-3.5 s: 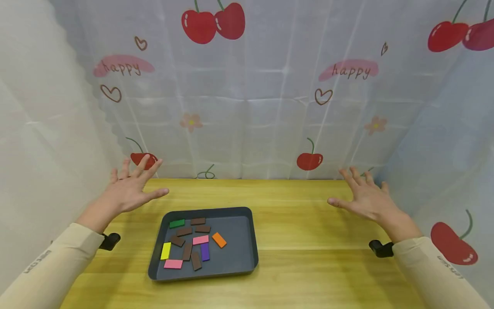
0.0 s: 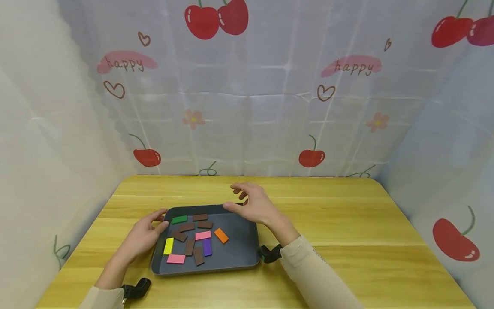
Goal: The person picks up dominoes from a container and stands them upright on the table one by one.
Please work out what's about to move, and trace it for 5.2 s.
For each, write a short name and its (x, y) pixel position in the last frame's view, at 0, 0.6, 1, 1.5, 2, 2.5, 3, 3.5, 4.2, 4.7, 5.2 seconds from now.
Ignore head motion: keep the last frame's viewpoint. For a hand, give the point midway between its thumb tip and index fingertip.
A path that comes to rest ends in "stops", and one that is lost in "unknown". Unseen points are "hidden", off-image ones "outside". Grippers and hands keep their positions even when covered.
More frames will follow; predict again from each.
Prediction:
orange domino: (222, 235) (222, 235) (222, 235) (222, 235) (221, 233) (221, 230) (219, 230) (225, 214) (254, 203) (269, 207) (276, 211)
right hand: (229, 197) (219, 208) (216, 214) (218, 231) (220, 235) (220, 234) (220, 232) (225, 218) (253, 205) (270, 209) (276, 214)

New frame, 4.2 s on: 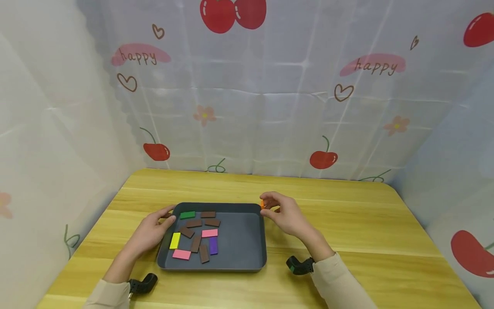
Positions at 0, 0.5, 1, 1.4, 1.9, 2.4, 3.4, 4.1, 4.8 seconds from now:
orange domino: (263, 204) (279, 209) (286, 213) (286, 215) (286, 215) (286, 215) hidden (285, 216) (285, 216)
right hand: (262, 206) (279, 211) (284, 216) (285, 217) (286, 217) (284, 217) (263, 205) (229, 201) (213, 214)

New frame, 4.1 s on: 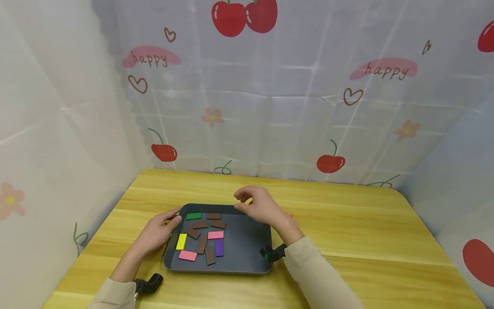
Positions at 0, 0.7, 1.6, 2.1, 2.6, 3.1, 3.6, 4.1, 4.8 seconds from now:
brown domino: (218, 224) (218, 224) (222, 224) (223, 225) (224, 222) (228, 218) (239, 211) (267, 206) (297, 210)
right hand: (236, 203) (220, 216) (225, 224) (226, 227) (226, 225) (227, 221) (239, 216) (264, 211) (296, 211)

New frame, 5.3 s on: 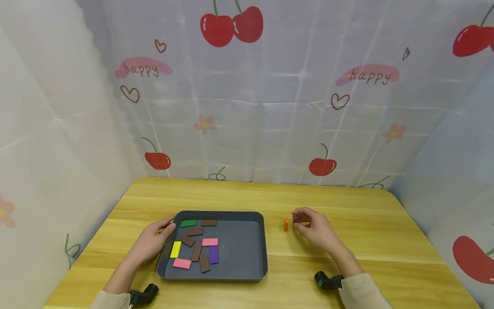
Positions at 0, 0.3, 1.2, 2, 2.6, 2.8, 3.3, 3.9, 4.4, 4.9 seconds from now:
right hand: (295, 220) (296, 223) (295, 225) (286, 217) (257, 209) (246, 207) (222, 211) (212, 224) (214, 227) (214, 227)

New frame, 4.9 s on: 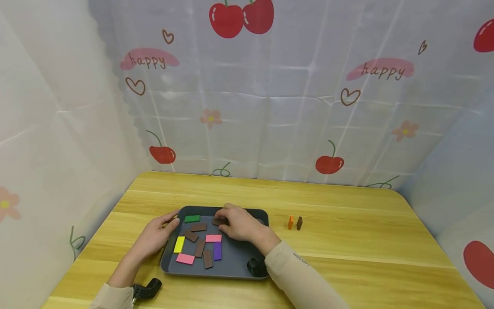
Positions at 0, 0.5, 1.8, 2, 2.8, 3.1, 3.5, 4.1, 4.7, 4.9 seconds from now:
brown domino: (218, 222) (218, 225) (224, 218) (228, 214) (253, 212) (269, 215) (293, 213) (314, 216) (309, 222) (309, 222)
right hand: (219, 223) (219, 224) (222, 220) (225, 218) (250, 217) (267, 219) (291, 216) (314, 214) (311, 221) (310, 221)

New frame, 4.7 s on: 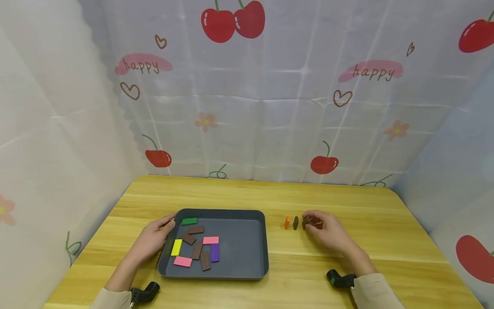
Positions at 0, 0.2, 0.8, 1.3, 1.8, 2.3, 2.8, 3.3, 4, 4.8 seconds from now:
right hand: (306, 221) (305, 222) (305, 222) (305, 222) (305, 217) (294, 213) (263, 215) (240, 214) (216, 226) (216, 232)

